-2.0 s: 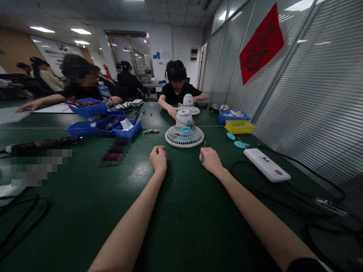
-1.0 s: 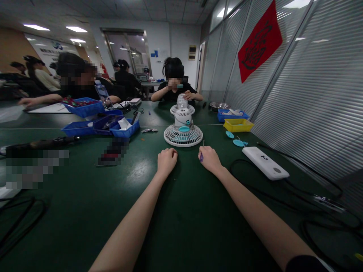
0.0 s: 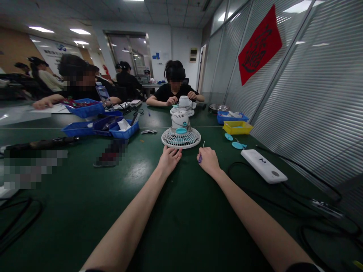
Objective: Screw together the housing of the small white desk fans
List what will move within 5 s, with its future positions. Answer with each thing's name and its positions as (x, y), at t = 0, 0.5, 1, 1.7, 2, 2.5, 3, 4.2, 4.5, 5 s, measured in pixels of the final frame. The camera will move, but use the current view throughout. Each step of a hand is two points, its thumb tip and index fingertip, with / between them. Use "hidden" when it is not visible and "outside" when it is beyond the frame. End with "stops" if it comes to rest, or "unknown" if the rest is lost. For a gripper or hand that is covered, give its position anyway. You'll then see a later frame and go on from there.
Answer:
small white desk fan with teal blades: (181, 131) (180, 138) (186, 150) stops
purple-handled screwdriver: (201, 156) (209, 149) stops
left hand: (176, 150)/(169, 141) (163, 154)/(162, 143) (157, 154)/(164, 153) (161, 150)/(165, 155) (171, 148)/(175, 145) stops
right hand: (199, 154)/(197, 156) (205, 147)/(203, 150) (204, 144)/(206, 151) (202, 148)/(205, 151) stops

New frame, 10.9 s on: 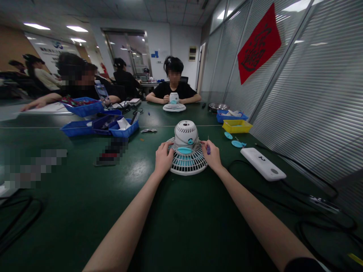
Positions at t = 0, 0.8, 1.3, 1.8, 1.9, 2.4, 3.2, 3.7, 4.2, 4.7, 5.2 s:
small white desk fan with teal blades: (186, 149) (186, 149) (186, 149) (186, 149) (186, 150) (191, 164) stops
purple-handled screwdriver: (208, 148) (208, 148) (208, 148) (208, 148) (208, 147) (216, 145) (211, 137) (208, 137) (205, 136) (210, 138) (206, 129)
small white plastic knob: hidden hidden hidden hidden hidden hidden hidden hidden (187, 130) (184, 130) (173, 138)
left hand: (170, 149)/(175, 145) (170, 149)/(175, 145) (170, 149)/(175, 145) (170, 149)/(175, 146) (170, 148)/(174, 147) (167, 144)/(173, 147) (173, 138)/(177, 143) (188, 136)/(184, 142) (189, 138)/(188, 138) (184, 137)/(183, 140) (175, 142)/(171, 145)
right hand: (202, 146)/(205, 149) (203, 146)/(205, 149) (202, 146)/(205, 149) (202, 147)/(205, 149) (203, 145)/(206, 149) (211, 139)/(210, 150) (202, 134)/(203, 140) (190, 134)/(193, 139) (191, 135)/(194, 138) (197, 136)/(200, 141) (196, 127)/(198, 125)

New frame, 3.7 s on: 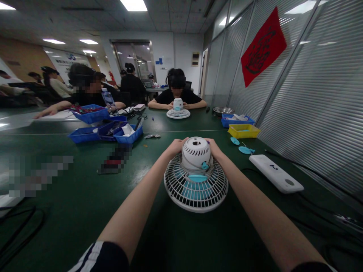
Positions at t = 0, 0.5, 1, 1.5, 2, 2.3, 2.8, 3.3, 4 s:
purple-handled screwdriver: (214, 143) (210, 143) (216, 144) (211, 135) (213, 145) (213, 147) (218, 140) (220, 121) (219, 118)
small white plastic knob: hidden (192, 137) (188, 137) (177, 145) (181, 125) (179, 122) stops
small white and teal plastic bolt: hidden hidden hidden (190, 129) (185, 120) stops
left hand: (193, 143)/(189, 148) (194, 144)/(192, 144) (189, 144)/(187, 146) (179, 148)/(175, 152) (180, 138)/(173, 132) (178, 144)/(180, 143) (173, 140)/(178, 139) (194, 153)/(185, 142) (200, 159)/(185, 142)
right hand: (194, 141)/(198, 146) (196, 142)/(198, 145) (202, 143)/(206, 147) (201, 133)/(202, 130) (206, 144)/(204, 144) (206, 146)/(203, 147) (211, 140)/(206, 140) (203, 115)/(200, 120) (203, 116)/(204, 125)

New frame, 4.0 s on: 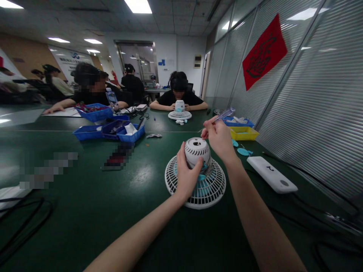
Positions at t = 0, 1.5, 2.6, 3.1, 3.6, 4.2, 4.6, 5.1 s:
purple-handled screwdriver: (218, 120) (210, 119) (212, 118) (206, 117) stops
right hand: (203, 118)/(204, 126) (197, 123)/(201, 131) (198, 126)/(201, 130) (197, 127)/(200, 130) (198, 127)/(198, 131) stops

